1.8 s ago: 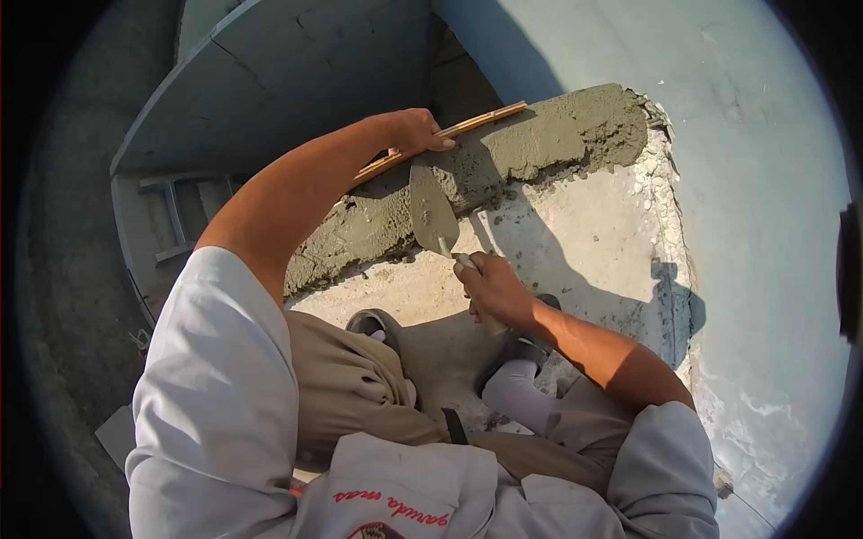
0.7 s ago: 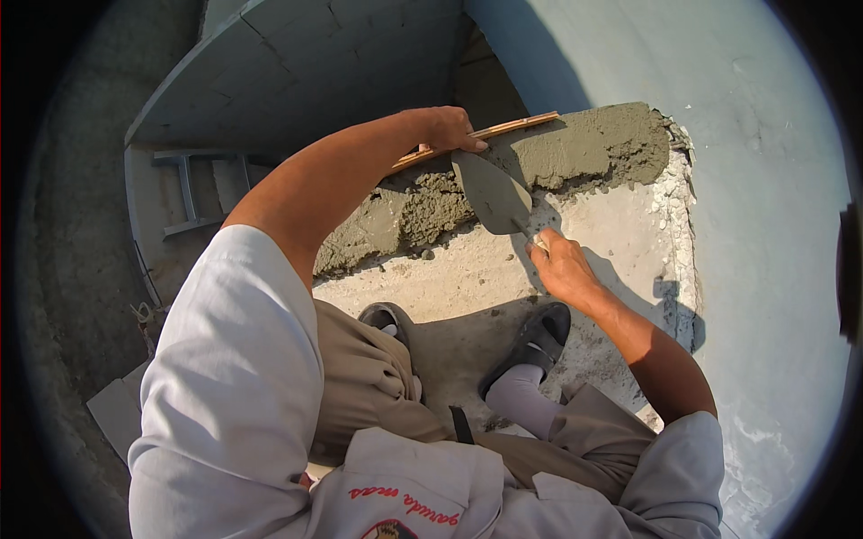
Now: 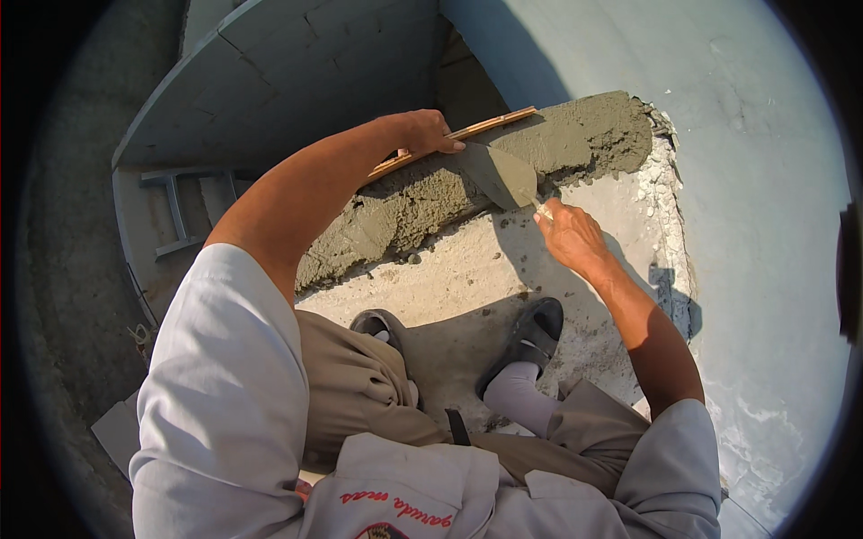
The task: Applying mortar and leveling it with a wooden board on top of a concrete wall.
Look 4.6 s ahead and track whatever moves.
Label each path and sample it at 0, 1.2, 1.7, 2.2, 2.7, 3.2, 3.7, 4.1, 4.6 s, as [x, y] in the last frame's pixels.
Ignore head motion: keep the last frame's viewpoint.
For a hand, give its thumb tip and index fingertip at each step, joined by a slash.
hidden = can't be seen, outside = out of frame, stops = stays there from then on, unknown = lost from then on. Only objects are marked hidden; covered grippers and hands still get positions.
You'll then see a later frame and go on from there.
metal trowel with wooden handle: [512, 186] [607, 133] [617, 122] [595, 89] [446, 56] [427, 84] [433, 234] [474, 277] [505, 264]
rectangular wooden board: [448, 139] [446, 141] [432, 146] [400, 154] [311, 186] [275, 181] [171, 198] [173, 393] [214, 457]
left hand: [462, 149]/[442, 150] [457, 151]/[435, 153] [439, 160]/[414, 157] [406, 166]/[386, 160] [301, 194]/[295, 184] [266, 181]/[257, 179] [158, 184]/[155, 183] [150, 392]/[153, 397] [200, 476]/[207, 470]
right hand: [541, 218]/[552, 214] [616, 167]/[619, 181] [625, 158]/[627, 171] [613, 126]/[621, 140] [493, 91]/[511, 99] [495, 125]/[504, 112] [499, 244]/[498, 222] [537, 268]/[534, 249] [561, 240]/[551, 225]

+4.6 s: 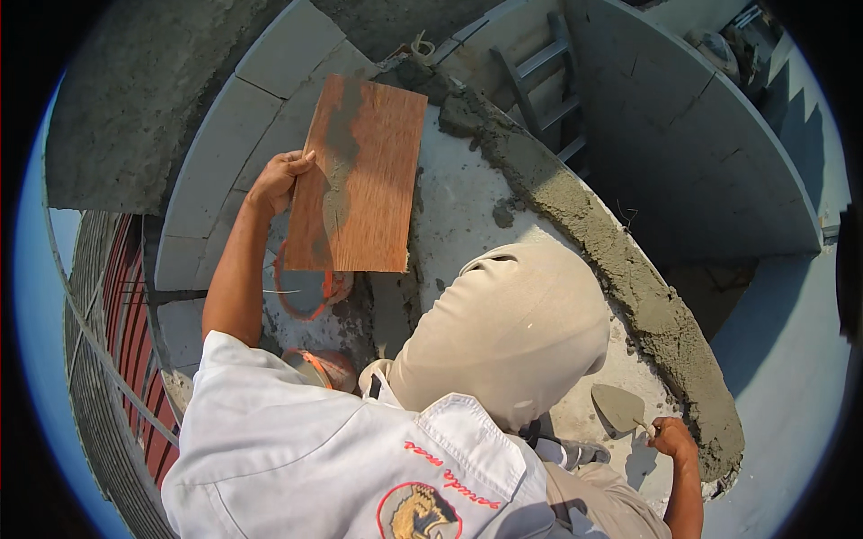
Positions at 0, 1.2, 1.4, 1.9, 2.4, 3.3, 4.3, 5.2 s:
rectangular wooden board: [356, 175] hidden hidden [316, 208] stops
thin twisted tie wire: [627, 218] [627, 218] [627, 218] [637, 219] [640, 237] [642, 233] [629, 236] [634, 237]
left hand: [317, 157]/[324, 164] [588, 201]/[588, 175] [605, 216]/[604, 207] [629, 214]/[634, 217] [614, 239]/[625, 242] [617, 235]/[622, 236] stops
right hand: [647, 446]/[654, 434] [677, 360]/[687, 356] [666, 286]/[674, 277] [637, 227]/[637, 226] [646, 236]/[646, 238] [653, 227]/[655, 234] [640, 233]/[646, 232] [641, 246]/[638, 243]

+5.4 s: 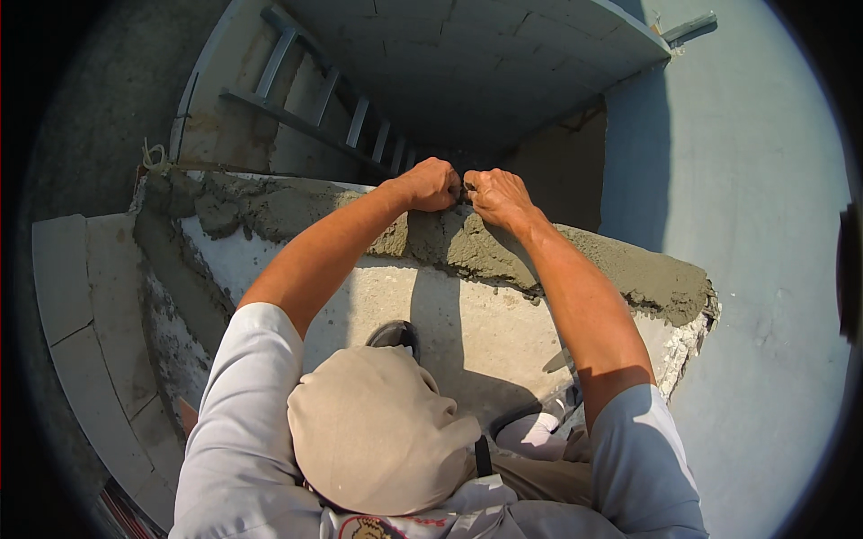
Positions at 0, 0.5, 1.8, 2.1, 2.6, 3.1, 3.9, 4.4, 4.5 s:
thin twisted tie wire: [464, 194] [470, 194] [469, 191] [463, 195] [462, 196] [470, 188] [477, 182] [464, 198] [463, 193]
right hand: [477, 193]/[473, 191] [481, 196]/[476, 192] [480, 182]/[478, 180] [478, 190]/[475, 192] [482, 201]/[479, 204] [481, 183]/[481, 185] [490, 179]/[487, 184] [497, 213]/[487, 215] [487, 205]/[479, 208]

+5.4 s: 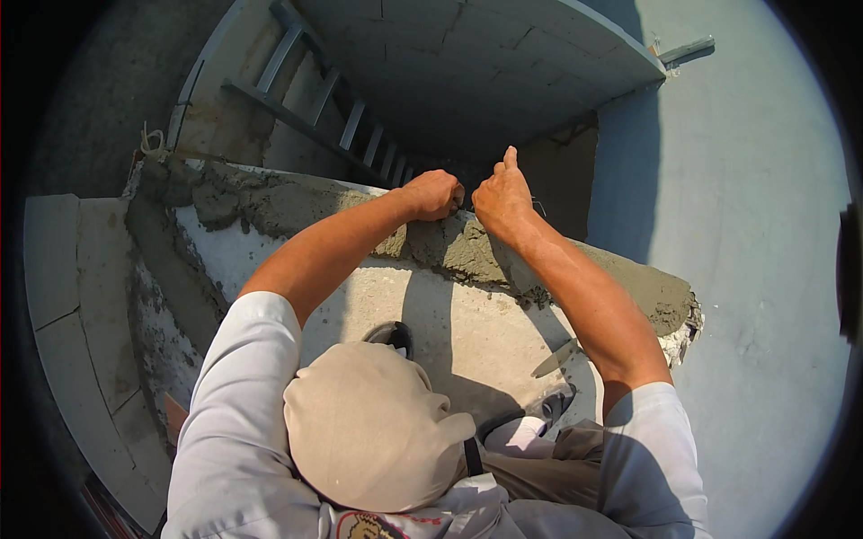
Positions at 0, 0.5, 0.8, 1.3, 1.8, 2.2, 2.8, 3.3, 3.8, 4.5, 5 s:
left hand: [452, 207]/[454, 203] [448, 202]/[455, 202] [446, 201]/[453, 200] [452, 209]/[450, 202] [452, 212]/[455, 200] [453, 203]/[455, 200] [452, 202]/[455, 201] [452, 203]/[452, 202] [447, 188]/[447, 186] [366, 298]/[365, 290] [326, 294]/[323, 294]
right hand: [489, 203]/[495, 199] [484, 202]/[474, 196] [486, 207]/[479, 208] [481, 203]/[476, 202] [477, 196]/[471, 194] [488, 203]/[481, 202] [477, 190]/[475, 190] [481, 210]/[478, 211] [496, 197]/[493, 197] [506, 185]/[505, 189] [493, 213]/[481, 185]

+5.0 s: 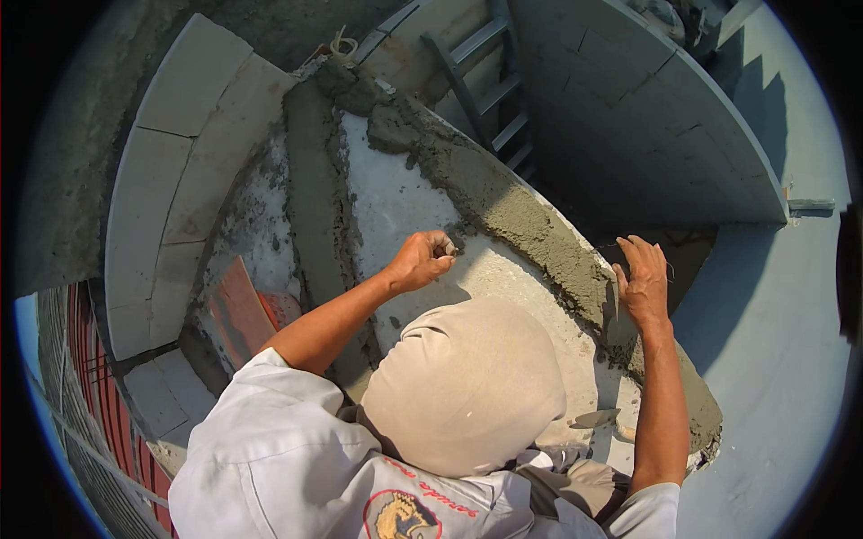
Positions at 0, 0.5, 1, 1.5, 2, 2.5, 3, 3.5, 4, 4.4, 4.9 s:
thin twisted tie wire: [607, 247] [616, 247] [615, 250] [623, 253] [613, 253] [612, 252] [615, 253] [617, 255] [605, 248] [654, 259] [652, 263]
left hand: [452, 259]/[448, 257] [363, 431]/[368, 415] outside/[438, 532] outside outside outside outside outside outside outside [421, 249]/[407, 246]
right hand: [619, 268]/[623, 240] [639, 244]/[644, 220] [632, 231]/[635, 208] [640, 234]/[643, 214] [625, 231]/[628, 210] [623, 234]/[626, 213] unknown

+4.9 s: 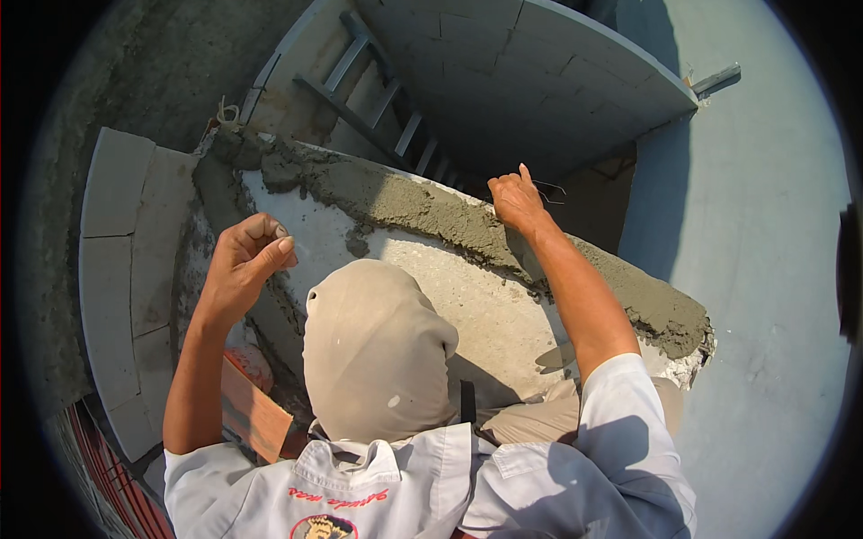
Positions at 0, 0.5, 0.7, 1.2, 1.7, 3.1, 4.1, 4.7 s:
thin twisted tie wire: [546, 191] [540, 194] [541, 189] [530, 162] [534, 163] [485, 185] [501, 196] [553, 186]
left hand: [291, 250]/[287, 254] [330, 247]/[302, 235] [335, 247]/[305, 235] [340, 252]/[307, 238] stops
right hand: [496, 190]/[492, 190] [487, 185]/[485, 187] [488, 183]/[485, 186] [479, 195]/[474, 198] [481, 201]/[479, 200] [487, 176]/[488, 178] [505, 174]/[507, 179] [522, 214]/[524, 218]

